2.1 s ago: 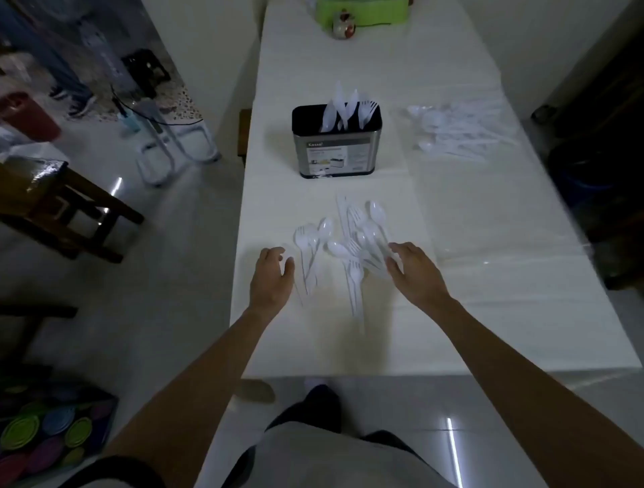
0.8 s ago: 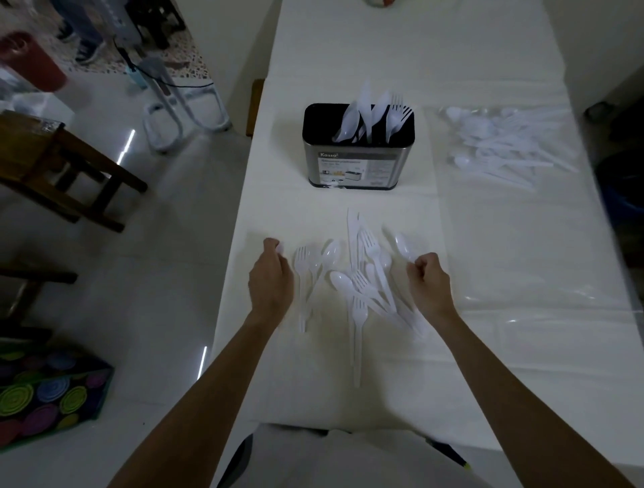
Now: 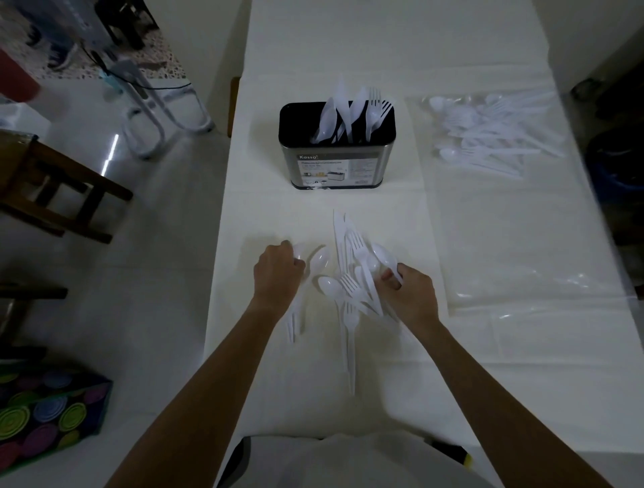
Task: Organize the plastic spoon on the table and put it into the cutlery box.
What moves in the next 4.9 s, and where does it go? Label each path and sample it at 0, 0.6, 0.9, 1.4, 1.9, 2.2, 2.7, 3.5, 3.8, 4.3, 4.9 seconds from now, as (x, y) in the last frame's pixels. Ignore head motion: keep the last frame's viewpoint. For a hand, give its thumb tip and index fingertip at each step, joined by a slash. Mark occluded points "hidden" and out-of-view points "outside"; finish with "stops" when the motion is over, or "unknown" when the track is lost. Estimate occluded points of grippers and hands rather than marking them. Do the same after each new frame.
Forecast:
bunch of white plastic spoons: (390, 267) (388, 250) (402, 266) (396, 292) (375, 303) (372, 310) (373, 302) (410, 310) (411, 302) (380, 300) (405, 295)
white plastic spoon: (316, 270) (316, 270) (316, 270) hidden hidden hidden hidden (316, 287) (307, 275) (370, 304) hidden
left hand: (294, 254)/(289, 260) (285, 249)/(290, 260) (303, 252)/(308, 261) (336, 263)/(335, 273) (364, 277)/(363, 270) (362, 267)/(363, 268) (359, 256)/(370, 251) (318, 254)/(311, 253) (300, 240)/(297, 245) (353, 264)/(349, 267) (328, 280)/(318, 286)
right hand: (382, 274)/(395, 291) (388, 254)/(392, 263) (398, 257)/(393, 265) (390, 283)/(371, 298) (376, 299)/(370, 318) (375, 307)/(351, 313) (370, 309)/(358, 326) (408, 317)/(402, 330) (405, 310)/(396, 318) (372, 296)/(358, 301) (383, 297)/(392, 313)

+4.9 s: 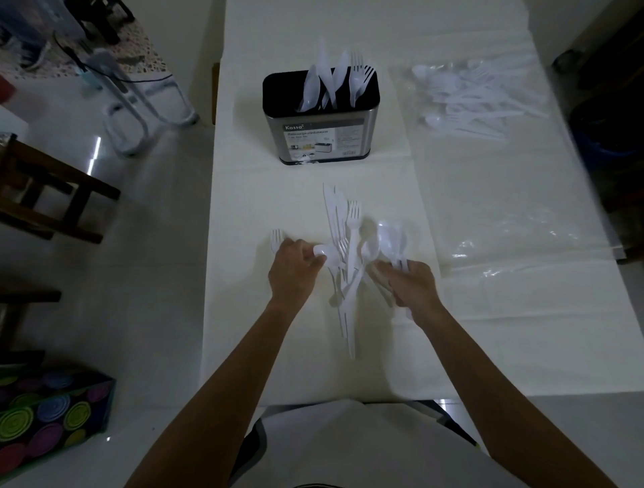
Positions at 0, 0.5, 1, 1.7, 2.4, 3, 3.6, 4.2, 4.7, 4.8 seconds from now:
bunch of white plastic spoons: (397, 257) (398, 242) (389, 256) (384, 291) (385, 281) (366, 270) (356, 251) (331, 202) (274, 44) (280, 40)
white plastic spoon: (340, 264) (316, 254) (363, 284) (368, 291) hidden hidden hidden hidden hidden hidden
left hand: (322, 251)/(312, 258) (285, 229)/(285, 229) (346, 256)/(347, 246) (357, 252)/(359, 249) (389, 247)/(377, 224) (365, 228)/(352, 227) (349, 210)/(340, 207) (311, 157)/(318, 170) outside outside
right hand: (377, 263)/(386, 276) (381, 249)/(388, 260) (367, 264)/(374, 278) (374, 283)/(359, 302) (367, 292)/(383, 309) (375, 294)/(375, 299) (374, 268)/(367, 287) (362, 217)/(340, 231) (403, 97)/(390, 99) (400, 88)/(385, 90)

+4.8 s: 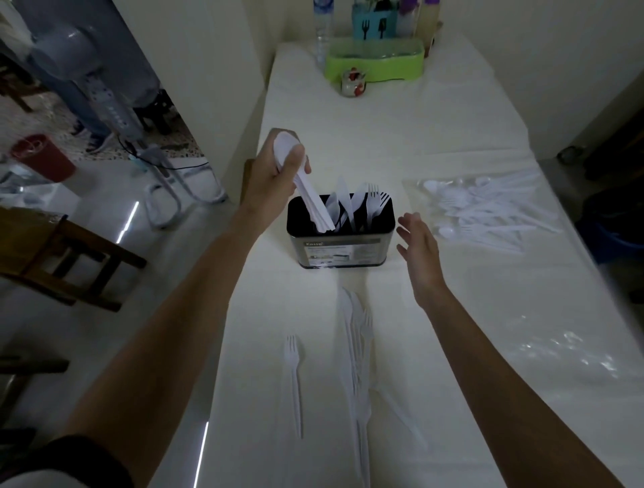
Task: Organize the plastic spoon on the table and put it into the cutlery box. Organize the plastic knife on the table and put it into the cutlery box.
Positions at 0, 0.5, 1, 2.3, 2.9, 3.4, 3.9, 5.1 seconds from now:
bunch of white plastic spoons: (306, 186) (320, 190) (326, 212) stops
bunch of white plastic knives: (351, 329) (351, 329) (351, 329) (351, 329) (351, 329) (351, 329) (340, 356) (339, 386)
white plastic fork: (366, 347) (366, 347) (366, 347) (366, 347) (366, 347) (366, 347) (364, 350) (376, 397)
left hand: (298, 143)/(301, 147) (325, 159)/(327, 164) (336, 215)/(334, 202) (303, 256)/(293, 228) (315, 321)/(315, 315) (350, 314)/(341, 301) (345, 329)/(325, 332) (348, 393)/(339, 399)
right hand: (414, 218)/(399, 215) (413, 213)/(398, 210) (412, 213)/(397, 209) (412, 258)/(410, 244) (388, 326)/(385, 319) (378, 309)/(373, 300) (369, 321)/(370, 311) (355, 315)/(374, 314)

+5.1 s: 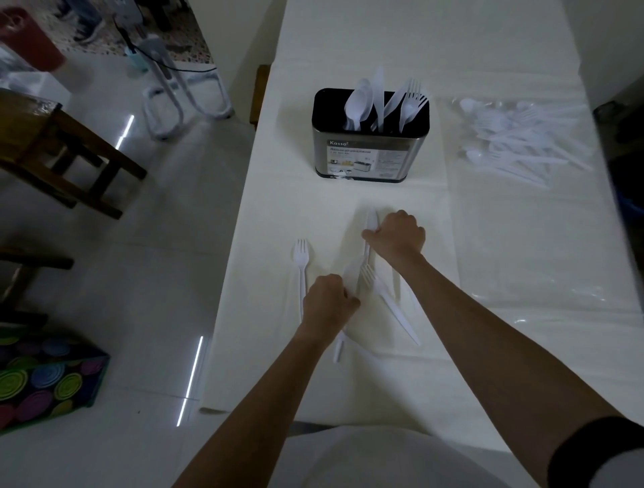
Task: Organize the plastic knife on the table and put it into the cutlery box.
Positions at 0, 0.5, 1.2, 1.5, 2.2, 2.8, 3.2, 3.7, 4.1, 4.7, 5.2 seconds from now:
bunch of white plastic knives: (352, 277) (312, 252) (361, 260) (391, 273) (404, 281) (398, 279) (402, 294) (466, 87) (417, 57) (412, 74) (396, 99)
white plastic fork: (395, 277) (404, 265) stops
left hand: (353, 295)/(343, 299) (312, 255)/(327, 266) (351, 224)/(370, 246) (386, 234)/(405, 228) (394, 244)/(403, 230) (387, 245)/(397, 233) (393, 246)/(402, 239) (300, 145)/(298, 139) (313, 119)/(319, 113) (315, 118)/(326, 113) (315, 117)/(325, 119)
right hand: (368, 227)/(386, 229) (383, 217)/(387, 228) (404, 272)/(385, 273) (403, 280)/(380, 284) (403, 289)/(386, 298) (403, 294)/(386, 304) (396, 290)/(392, 306) (453, 99)/(443, 104) (409, 72)/(396, 75) (406, 84)/(394, 95) (382, 117)/(399, 131)

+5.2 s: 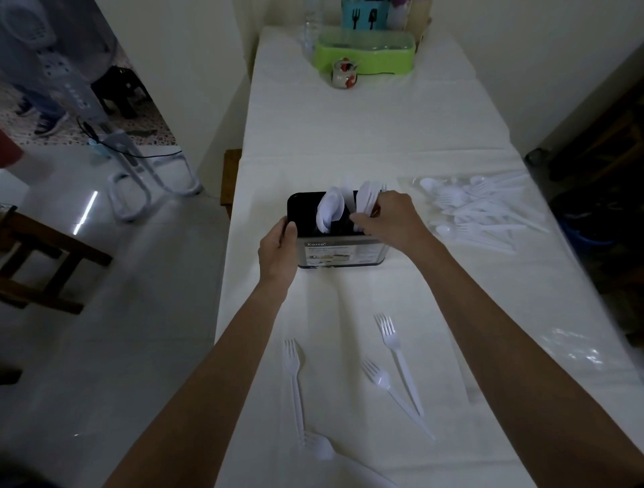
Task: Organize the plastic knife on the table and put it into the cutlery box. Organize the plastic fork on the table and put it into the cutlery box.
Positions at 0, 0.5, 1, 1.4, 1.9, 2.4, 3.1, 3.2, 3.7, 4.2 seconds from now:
bunch of white plastic knives: (366, 201) (354, 197) stops
white plastic fork: (296, 385) (296, 385) (296, 385) (298, 400) (291, 406) (284, 450) outside outside outside outside
white plastic fork: (399, 360) (399, 360) (399, 360) (399, 358) (399, 357) (394, 382) (377, 420) (372, 436) (363, 441) (371, 476)
white plastic fork: (396, 396) (396, 396) (396, 396) (396, 396) (396, 396) (383, 387) hidden hidden hidden hidden
white plastic fork: (345, 460) (345, 460) (345, 460) (345, 460) (345, 460) (345, 460) (345, 460) (345, 460) (348, 433) hidden
left hand: (290, 223)/(300, 221) (291, 223)/(302, 223) (278, 291)/(284, 285) (298, 350)/(284, 354) (282, 342)/(283, 359) (264, 386)/(285, 389) (271, 420)/(283, 414) (274, 427)/(284, 421) (298, 453)/(295, 453) (341, 429)/(343, 416)
right hand: (355, 217)/(373, 227) (368, 201)/(364, 201) (395, 296)/(392, 291) (398, 341)/(405, 343) (392, 348)/(403, 353) (379, 387)/(398, 376) (373, 418)/(384, 426) (356, 450)/(377, 447) (358, 434)/(373, 445) (362, 446)/(348, 460)

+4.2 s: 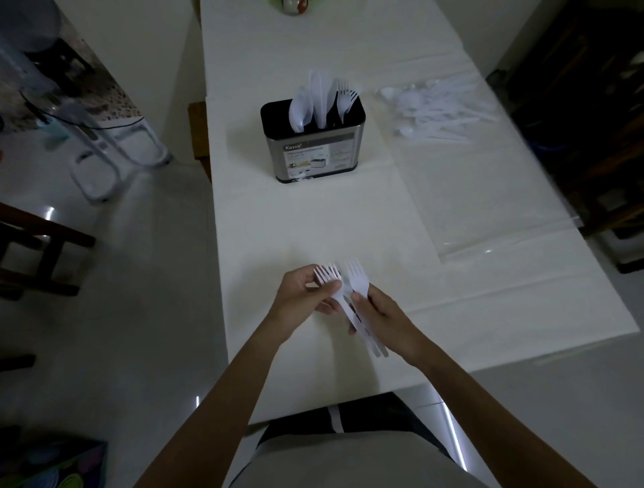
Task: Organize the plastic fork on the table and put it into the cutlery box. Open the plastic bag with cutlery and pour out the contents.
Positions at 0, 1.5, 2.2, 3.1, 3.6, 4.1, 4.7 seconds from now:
white plastic fork: (365, 302) (403, 209) (358, 88) (347, 103) stops
left hand: (338, 282)/(339, 276) (342, 186)/(341, 177) (268, 133)/(263, 125) (269, 134)/(265, 125) (286, 169)/(279, 166) (371, 236)/(370, 229) (454, 261)/(428, 252)
right hand: (356, 290)/(347, 305) (394, 205)/(392, 221) (352, 100)/(362, 106) (352, 103)/(354, 96) (402, 153)/(404, 142) (485, 242)/(488, 231) (528, 248)/(515, 229)

